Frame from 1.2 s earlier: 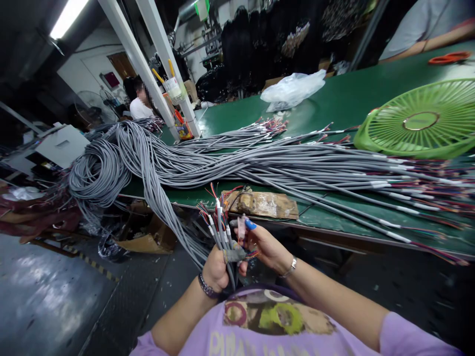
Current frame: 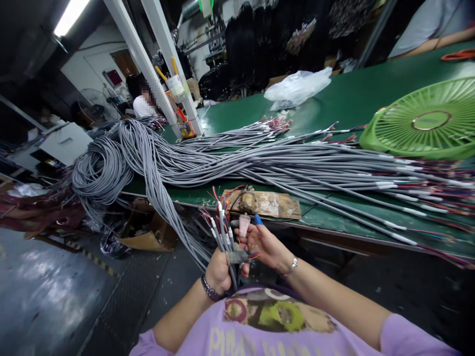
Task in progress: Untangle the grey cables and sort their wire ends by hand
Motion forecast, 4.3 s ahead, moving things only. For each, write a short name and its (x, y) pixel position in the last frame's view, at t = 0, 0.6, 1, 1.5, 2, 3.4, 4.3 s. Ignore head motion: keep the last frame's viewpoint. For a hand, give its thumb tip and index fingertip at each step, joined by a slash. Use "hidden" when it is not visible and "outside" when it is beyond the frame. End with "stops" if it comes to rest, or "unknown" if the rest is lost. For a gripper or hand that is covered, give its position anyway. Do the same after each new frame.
bundle of grey cables: (225, 240) (227, 234) (225, 238) (221, 241) (223, 240) (217, 244) (213, 246)

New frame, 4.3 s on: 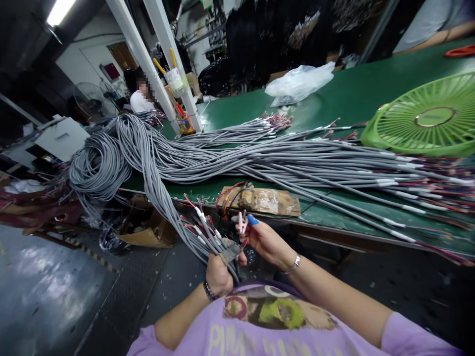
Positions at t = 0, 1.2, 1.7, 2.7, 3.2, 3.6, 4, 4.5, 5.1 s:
bundle of grey cables: (212, 243) (215, 238) (219, 236) (222, 249) (225, 254) (207, 250) (211, 251) (210, 250) (210, 245)
right hand: (248, 217)/(239, 224) (247, 218)/(240, 225) (246, 212)/(241, 220) (246, 251)/(245, 254) (237, 254)/(243, 254) (237, 248)/(240, 251) (230, 249)/(235, 249) (232, 249)/(238, 250) (249, 223)/(246, 234)

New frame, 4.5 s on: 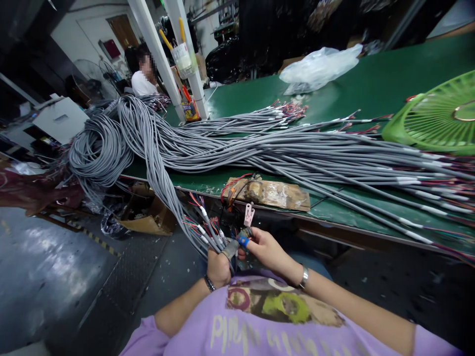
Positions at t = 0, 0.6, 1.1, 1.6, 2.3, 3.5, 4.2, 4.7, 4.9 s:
bundle of grey cables: (214, 240) (214, 235) (224, 226) (224, 226) (221, 230) (218, 232) (218, 232) (218, 240) (218, 241)
left hand: (238, 240)/(238, 243) (237, 237)/(238, 245) (247, 233)/(247, 237) (245, 234)/(245, 239) (246, 233)/(246, 240) (243, 232)/(245, 240) (243, 232)/(245, 241) (242, 242)/(242, 249) (241, 241)/(242, 249)
right hand: (237, 241)/(243, 241) (256, 215)/(251, 226) (255, 204)/(246, 216) (258, 202)/(247, 214) (253, 206)/(245, 213) (255, 209)/(252, 218) (259, 205)/(248, 215) (242, 238)/(244, 240) (241, 238)/(246, 242)

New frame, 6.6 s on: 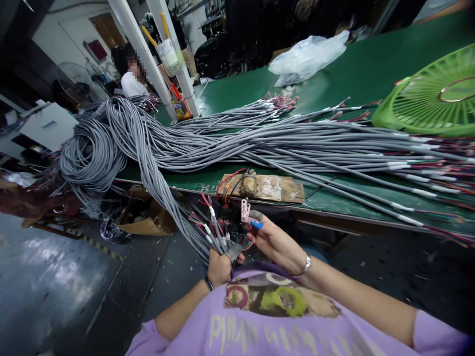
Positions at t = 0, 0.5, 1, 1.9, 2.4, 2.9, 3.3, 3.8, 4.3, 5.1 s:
bundle of grey cables: (219, 241) (212, 233) (215, 226) (216, 237) (225, 242) (221, 240) (213, 241) (213, 239) (217, 241) (217, 239)
left hand: (238, 242)/(241, 252) (235, 233)/(238, 243) (240, 226)/(243, 235) (240, 237)/(242, 248) (248, 246)/(249, 256) (243, 244)/(244, 252) (237, 240)/(241, 250) stops
right hand: (249, 225)/(249, 219) (247, 210)/(243, 218) unknown

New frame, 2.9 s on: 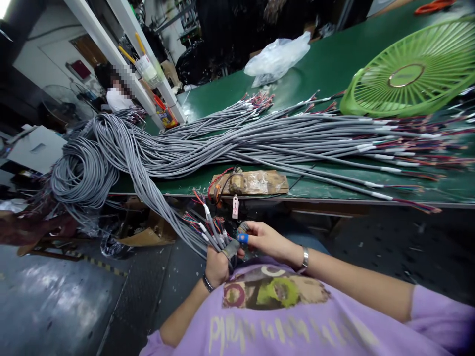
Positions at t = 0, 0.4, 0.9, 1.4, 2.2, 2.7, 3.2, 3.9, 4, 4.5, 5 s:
bundle of grey cables: (216, 239) (208, 241) (208, 239) (213, 240) (212, 238) (206, 238) (209, 238) (206, 231) (209, 226) (213, 223) (207, 234)
left hand: (237, 240)/(239, 248) (230, 237)/(236, 246) (232, 237)/(235, 247) (234, 239)/(237, 244) (233, 236)/(236, 245) (226, 232)/(229, 241) (229, 234)/(233, 245) (228, 230)/(231, 239) (230, 228)/(232, 236) (235, 226)/(236, 232) (231, 229)/(233, 239)
right hand: (236, 237)/(242, 239) (230, 234)/(236, 237) (231, 229)/(238, 234) (228, 235)/(235, 237) (232, 231)/(237, 234) (233, 232)/(239, 235) (229, 231)/(234, 235) (241, 204)/(239, 214) (237, 203)/(235, 213) (236, 193)/(230, 205) (243, 193)/(231, 208)

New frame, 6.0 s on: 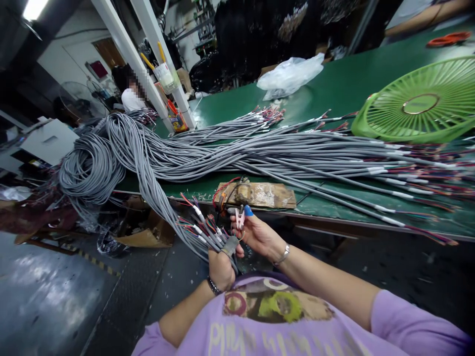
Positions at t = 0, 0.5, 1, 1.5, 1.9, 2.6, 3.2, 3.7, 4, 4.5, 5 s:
bundle of grey cables: (213, 240) (213, 247) (216, 246) (214, 248) (209, 245) (210, 238) (219, 231) (209, 243) (209, 239) (216, 238) (214, 239)
left hand: (235, 236)/(239, 248) (235, 244)/(240, 256) (238, 246)/(242, 254) (236, 247)/(239, 256) (232, 242)/(236, 250) (232, 239)/(235, 247) (239, 237)/(241, 242) (232, 240)/(233, 247) (232, 233)/(235, 243) stops
right hand: (242, 207)/(236, 214) (238, 235)/(238, 240) (246, 239)/(247, 241) (237, 243)/(243, 248) (240, 238)/(244, 240) (248, 213)/(243, 226) (241, 208)/(238, 216) (242, 207)/(236, 219) (242, 207)/(237, 216) (241, 205)/(237, 213) (246, 206)/(237, 214)

